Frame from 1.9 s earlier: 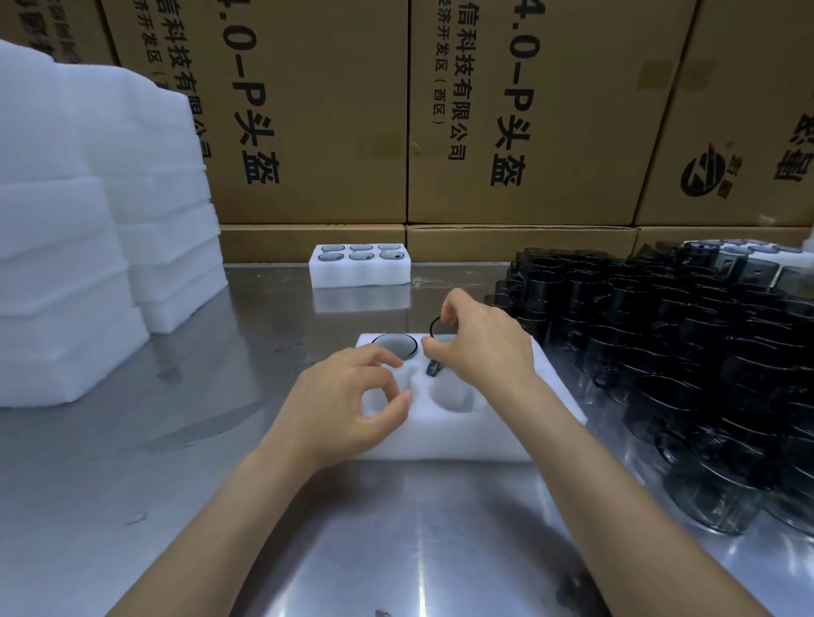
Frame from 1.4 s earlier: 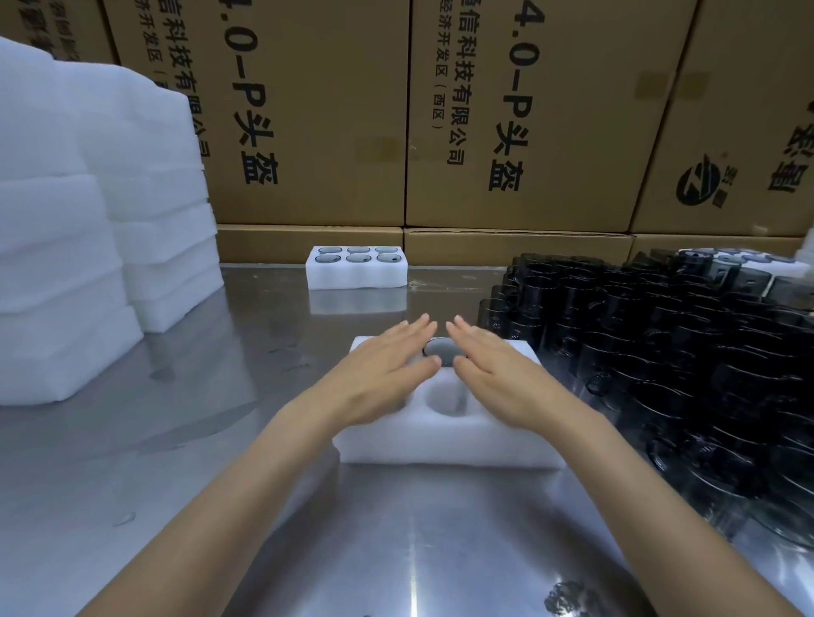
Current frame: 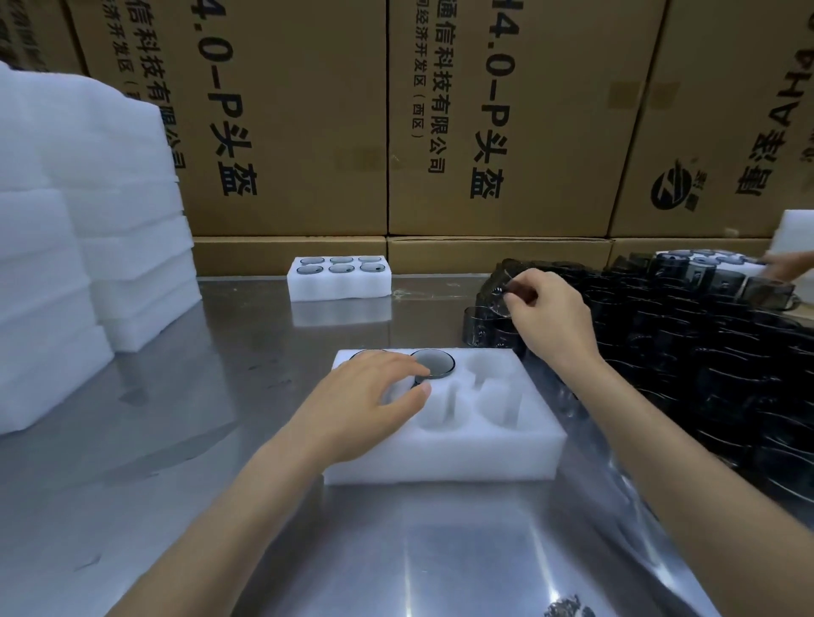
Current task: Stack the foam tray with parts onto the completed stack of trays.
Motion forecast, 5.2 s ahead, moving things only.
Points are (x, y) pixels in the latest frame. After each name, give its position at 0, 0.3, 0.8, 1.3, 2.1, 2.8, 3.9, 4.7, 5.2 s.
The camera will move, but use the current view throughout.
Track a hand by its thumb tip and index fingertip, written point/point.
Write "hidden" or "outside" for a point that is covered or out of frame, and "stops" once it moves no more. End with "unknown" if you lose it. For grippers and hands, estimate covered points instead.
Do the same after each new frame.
smoky glass cup: (507, 291) (488, 346) (490, 356) (491, 364) stops
smoky glass cup: hidden hidden hidden hidden (664, 355) (470, 343) (372, 392) (372, 390) (365, 412)
left hand: (424, 382)/(434, 369) (424, 382)/(434, 368) (428, 382)/(436, 370) (477, 384)/(487, 348) (380, 345)/(398, 354) (389, 388)/(380, 349) (338, 361)/(365, 360) (350, 378)/(371, 354) (355, 436)/(377, 374)
right hand: (510, 289)/(505, 285) (497, 352)/(487, 346) (510, 362)/(477, 343) (498, 371)/(474, 339) (622, 334)/(667, 315) (465, 333)/(455, 335) (348, 425)/(350, 348) (350, 413)/(359, 340) (365, 422)/(357, 376)

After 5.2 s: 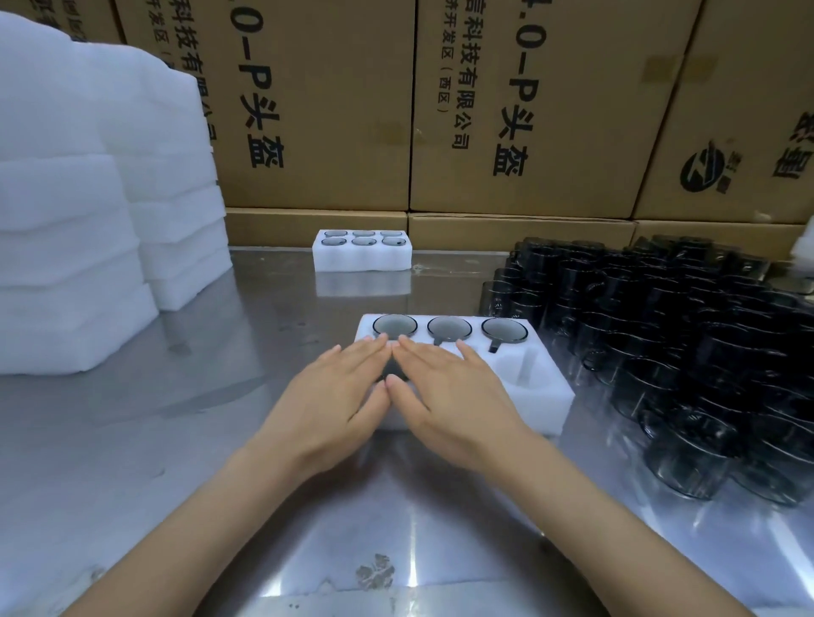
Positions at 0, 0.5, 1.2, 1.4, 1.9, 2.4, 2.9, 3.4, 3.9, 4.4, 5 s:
smoky glass cup: hidden hidden (661, 437) (646, 423) (625, 384) (494, 343) (462, 348) (453, 347) (455, 354) (456, 355) (455, 361)
left hand: (382, 383)/(400, 334) (381, 377)/(387, 335) (374, 367)/(386, 339) (370, 364)/(380, 337) (366, 366)/(381, 342) (370, 367)/(383, 347) (368, 366)/(385, 349) (374, 365)/(394, 352) (388, 372)/(394, 349) (441, 397)/(438, 335) (473, 401)/(457, 395)
right hand: (389, 373)/(382, 335) (442, 338)/(446, 310) (577, 352)/(585, 335) (623, 390)/(614, 359) (642, 371)/(613, 311) (478, 316)/(465, 277) (421, 320)/(468, 318) (393, 338)/(457, 326) (469, 328)/(478, 306) (440, 375)/(460, 321) (457, 371)/(454, 332)

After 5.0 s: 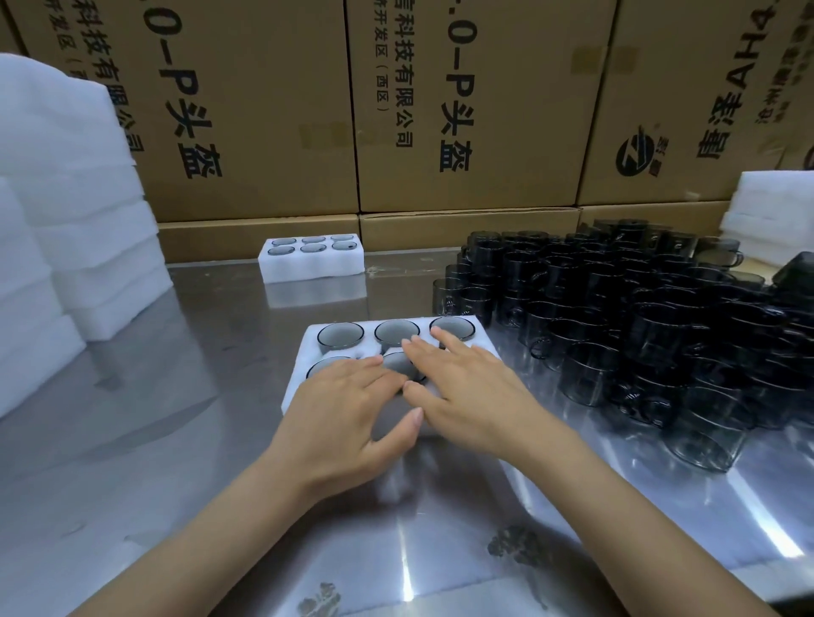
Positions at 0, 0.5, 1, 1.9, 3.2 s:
smoky glass cup: hidden hidden (549, 350) (465, 353) (467, 368)
left hand: (415, 407)/(404, 400) (424, 395)/(399, 397) (430, 403)/(416, 383) (434, 417)/(412, 385) (467, 433)/(460, 362)
right hand: (402, 377)/(399, 336) (520, 319)/(510, 315) (526, 351)/(534, 325) (481, 376)/(478, 374) (455, 382)/(450, 338)

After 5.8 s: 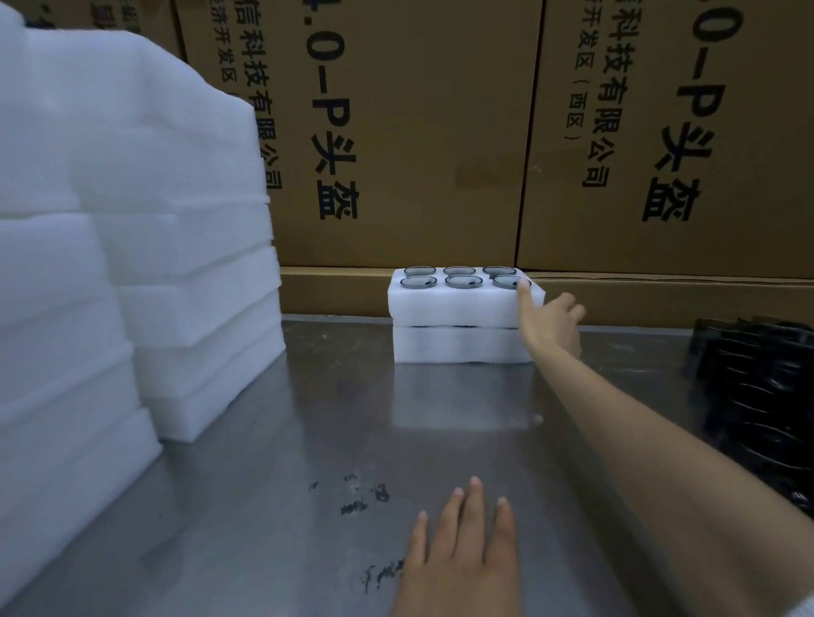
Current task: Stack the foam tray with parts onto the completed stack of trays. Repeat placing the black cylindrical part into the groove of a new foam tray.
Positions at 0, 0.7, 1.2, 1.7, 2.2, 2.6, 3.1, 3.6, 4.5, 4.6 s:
right hand: (522, 279)/(561, 297) (474, 339)/(541, 323) (566, 427)/(583, 406) outside outside outside outside outside outside outside

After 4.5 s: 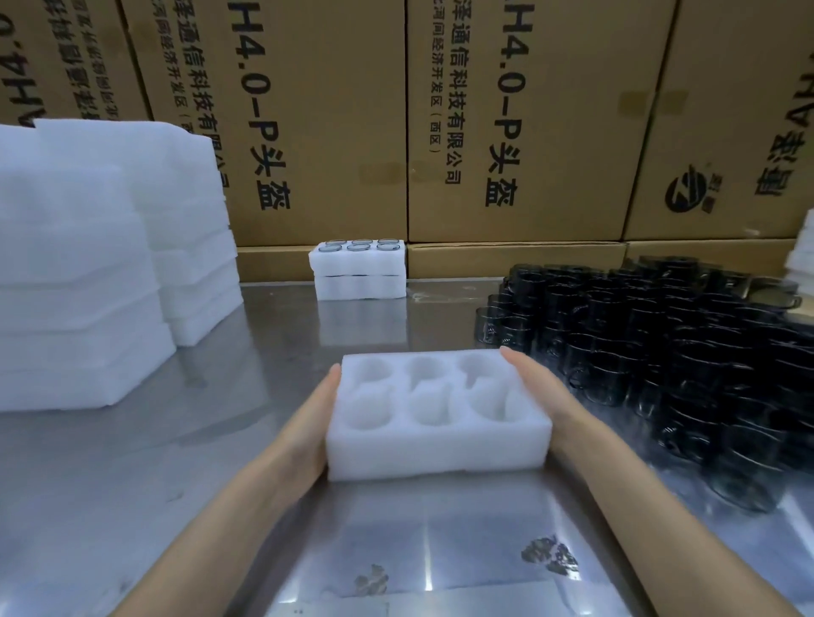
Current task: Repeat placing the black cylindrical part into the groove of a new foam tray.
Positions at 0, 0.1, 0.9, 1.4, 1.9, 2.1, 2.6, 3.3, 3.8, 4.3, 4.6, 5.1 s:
smoky glass cup: hidden hidden (590, 381) (400, 310) (369, 365) (369, 365) (374, 368) stops
smoky glass cup: hidden hidden hidden hidden hidden hidden hidden hidden (575, 362) (503, 311) (427, 338) (431, 355)
left hand: (342, 368)/(383, 379) (354, 371)/(391, 381) (360, 368)/(364, 353) (352, 360)/(345, 344) (343, 360)/(347, 345) (343, 362)/(356, 353) (343, 344)/(355, 321) (346, 362)/(362, 343) (376, 382)/(396, 382) stops
right hand: (495, 351)/(475, 365) (505, 351)/(486, 369) (571, 369)/(583, 377) (386, 289)/(414, 324) (349, 343)/(383, 370) (346, 344)/(381, 373) (386, 367)/(381, 339) (450, 317)/(442, 310) (559, 357)/(577, 336) (513, 302)/(508, 308) (436, 342)/(433, 344) (435, 350)/(432, 356)

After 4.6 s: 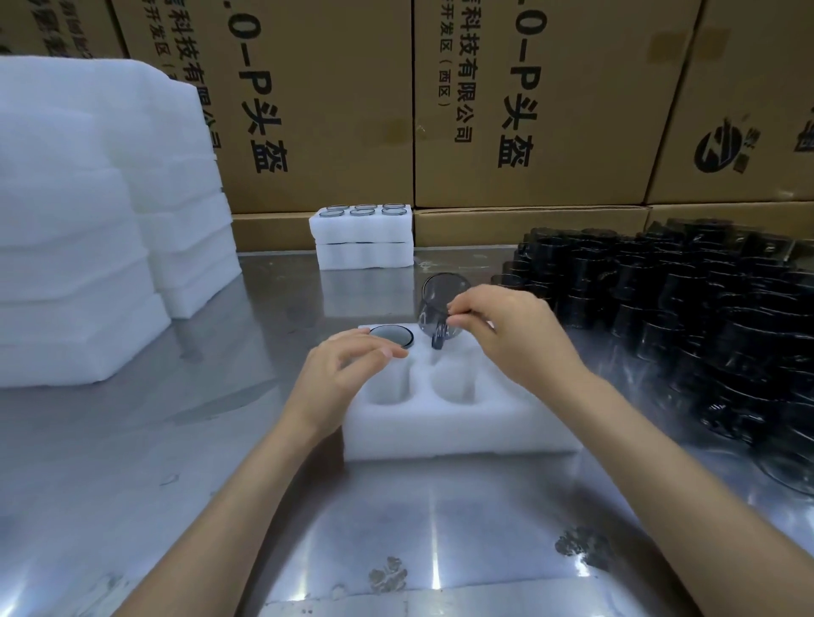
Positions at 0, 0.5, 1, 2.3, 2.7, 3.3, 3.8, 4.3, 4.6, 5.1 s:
smoky glass cup: (444, 307) (448, 325) (448, 328) (451, 339) (451, 339) (451, 339) (451, 339) (451, 339) (451, 339) hidden
smoky glass cup: hidden hidden hidden hidden hidden (568, 297) (516, 322) (516, 329) (517, 330) (509, 343)
left hand: (388, 350)/(409, 354) (386, 351)/(409, 356) (388, 347)/(410, 352) (382, 316)/(399, 298) (384, 329)/(390, 309) (377, 332)/(393, 312) (382, 332)/(393, 315) (390, 333)/(399, 313) (440, 315)/(453, 283) (479, 353)/(506, 325)
right hand: (453, 311)/(449, 313) (453, 320)/(448, 326) (450, 321)/(441, 323) (514, 284)/(508, 262) (537, 320)/(541, 290) (534, 304)/(547, 300) (490, 334)/(497, 332) (503, 319)/(502, 335) (548, 295)/(524, 272) (524, 344)/(494, 315)

